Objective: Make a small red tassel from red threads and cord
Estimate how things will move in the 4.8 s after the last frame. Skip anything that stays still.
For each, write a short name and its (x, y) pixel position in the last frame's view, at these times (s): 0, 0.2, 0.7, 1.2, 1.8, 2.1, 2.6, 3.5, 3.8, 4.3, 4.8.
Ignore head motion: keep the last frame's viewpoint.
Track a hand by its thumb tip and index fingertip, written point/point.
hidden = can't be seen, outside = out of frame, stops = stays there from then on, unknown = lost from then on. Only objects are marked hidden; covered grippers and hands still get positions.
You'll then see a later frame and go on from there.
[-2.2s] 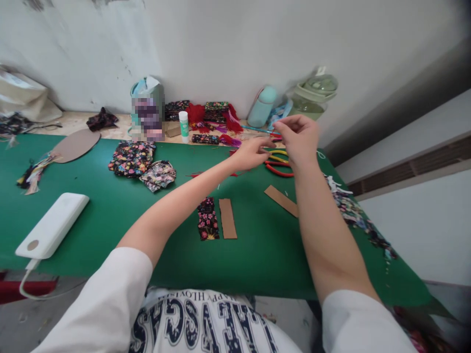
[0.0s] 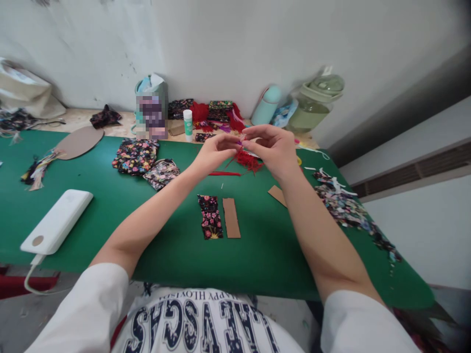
thin red thread strand: (241, 146) (240, 147) (239, 153) (234, 156) (229, 158) (232, 156) (236, 156) (238, 154) (240, 151) (240, 154) (239, 140)
left hand: (235, 152)/(242, 143) (237, 153)/(240, 145) (232, 146)/(233, 139) (227, 142)/(227, 142) (227, 140)/(225, 143) (233, 145)/(231, 148) (235, 149)/(233, 151) (236, 153)/(235, 154) (237, 153)/(234, 155) (243, 152)/(239, 139) (230, 145)/(232, 153)
right hand: (240, 144)/(242, 135) (239, 145)/(240, 139) (241, 143)/(244, 141) (235, 149)/(239, 146) (231, 152)/(232, 150) (238, 143)/(240, 142) (243, 137)/(247, 136) (248, 133)/(249, 124) (249, 131)/(252, 124) (243, 135)/(243, 132) (251, 131)/(250, 128)

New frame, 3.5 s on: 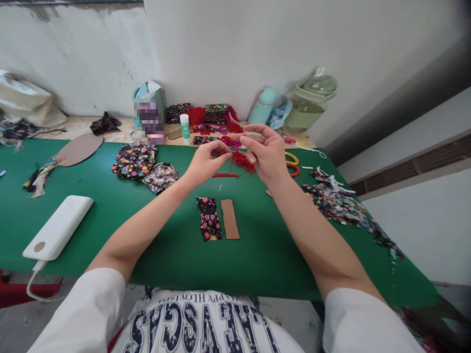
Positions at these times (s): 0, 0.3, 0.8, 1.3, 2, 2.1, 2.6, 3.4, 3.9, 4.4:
thin red thread strand: (233, 156) (235, 153) (235, 156) (234, 142) (226, 146) (223, 150) (217, 169) hidden hidden hidden
left hand: (232, 155)/(230, 156) (232, 155)/(230, 157) (238, 154)/(234, 141) (226, 148)/(228, 155) (207, 148)/(204, 152) (205, 152)/(202, 156) (198, 168)/(198, 172) (202, 169)/(200, 165) (205, 171)/(201, 168) (207, 170)/(202, 169)
right hand: (241, 136)/(243, 127) (242, 133)/(246, 126) (236, 137)/(237, 135) (245, 133)/(244, 131) (244, 141)/(246, 141) (242, 146)/(244, 146) (237, 168)/(235, 170) (239, 154)/(236, 156) (232, 157)/(230, 159) (233, 159)/(230, 158)

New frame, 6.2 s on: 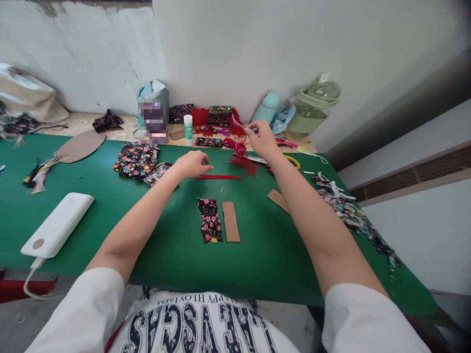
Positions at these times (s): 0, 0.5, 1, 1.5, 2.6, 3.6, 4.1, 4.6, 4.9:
tangled clump of red threads: (244, 160) (248, 152) (249, 163) (256, 164) (267, 163) (274, 160) (272, 161) stops
left hand: (212, 167)/(208, 168) (241, 148)/(242, 141) (257, 145)/(259, 145) (258, 148)/(263, 146) (252, 155)/(256, 161) (270, 150)/(273, 150) (268, 147)/(270, 153) (261, 143)/(263, 149) (266, 144)/(269, 150)
right hand: (245, 128)/(245, 130) (258, 123)/(261, 125) (260, 126)/(263, 132) (279, 113)/(278, 124) (329, 106)/(325, 126) (275, 120)/(280, 126) (301, 109)/(292, 119) (296, 111)/(291, 124) (289, 119)/(294, 130)

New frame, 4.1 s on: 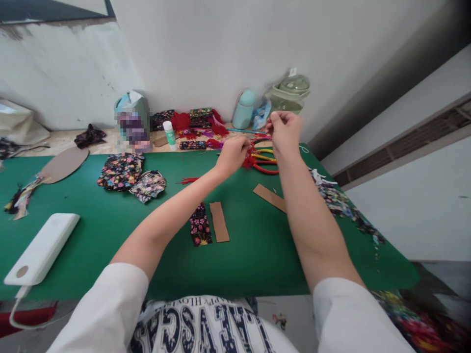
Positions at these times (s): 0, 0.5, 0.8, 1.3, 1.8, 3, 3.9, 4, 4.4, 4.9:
tangled clump of red threads: (249, 159) (245, 159) (246, 159) (243, 156) (243, 157) (243, 161) (238, 164) (239, 163) (236, 162) (224, 167)
thin red thread strand: hidden hidden hidden hidden hidden (239, 138) (210, 155) stops
left hand: (246, 145)/(249, 151) (239, 142)/(242, 147) (244, 142)/(247, 148) (239, 138)/(240, 139) (241, 140)/(241, 141) (221, 120)/(220, 124) (204, 147)/(203, 146) (204, 147)/(203, 146) (204, 147)/(203, 146) (207, 150)/(204, 150)
right hand: (271, 106)/(266, 115) (267, 108)/(265, 121) (263, 116)/(269, 125) (255, 128)/(261, 129) (248, 138)/(250, 139) (259, 151)/(258, 154) (256, 160)/(252, 162) (256, 163)/(253, 166) (260, 171)/(248, 173) (240, 142)/(237, 143)

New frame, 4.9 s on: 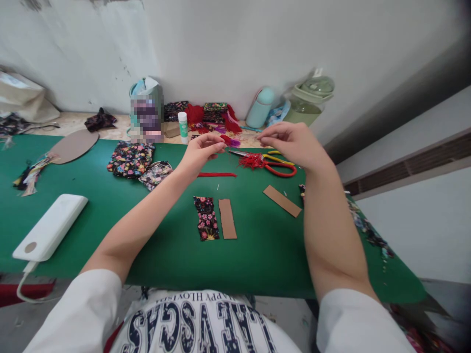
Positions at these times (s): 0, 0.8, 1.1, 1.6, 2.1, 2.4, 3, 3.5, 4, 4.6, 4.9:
thin red thread strand: (227, 150) (226, 148) (234, 145) (238, 144) (232, 148) (228, 150) (229, 153) (236, 148) (242, 143) (248, 139) (230, 149)
left hand: (225, 144)/(221, 144) (223, 144)/(220, 144) (225, 153)/(223, 148) (228, 166)/(230, 159) (237, 153)/(230, 146) (236, 148)/(225, 139) (234, 152)/(229, 145) (238, 160)/(233, 157) (238, 158)/(233, 161) (232, 155)/(230, 157) (229, 144)/(226, 148)
right hand: (258, 140)/(255, 140) (229, 142)/(229, 139) (241, 131)/(243, 128) (246, 124)/(246, 118) (235, 135)/(239, 128) (228, 140)/(233, 132) (235, 136)/(240, 127) (237, 133)/(241, 128) (251, 124)/(255, 118) (276, 109)/(289, 104) (258, 126)/(263, 124)

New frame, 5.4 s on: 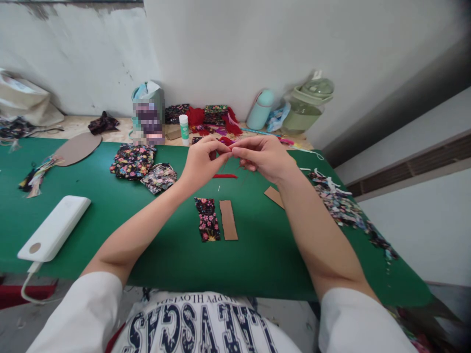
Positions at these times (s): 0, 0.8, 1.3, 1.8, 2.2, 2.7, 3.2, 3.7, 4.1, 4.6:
thin red thread strand: (231, 152) (237, 156) (236, 158) (236, 158) (241, 158) (243, 158) (242, 158) (242, 160) (241, 161) (236, 163)
left hand: (232, 153)/(230, 156) (236, 148)/(234, 153) (234, 151)/(233, 156) (231, 150)/(231, 157) (230, 149)/(230, 154) (228, 145)/(231, 151) (229, 141)/(227, 148) (222, 147)/(222, 156) (230, 180)/(230, 177) (242, 158)/(244, 157)
right hand: (230, 150)/(231, 151) (234, 140)/(241, 148) (231, 143)/(238, 151) (231, 148)/(237, 153) (240, 143)/(248, 149) (244, 140)/(250, 146) (243, 142)/(251, 147) (246, 143)/(254, 147) (245, 143)/(251, 146) (235, 151)/(238, 157)

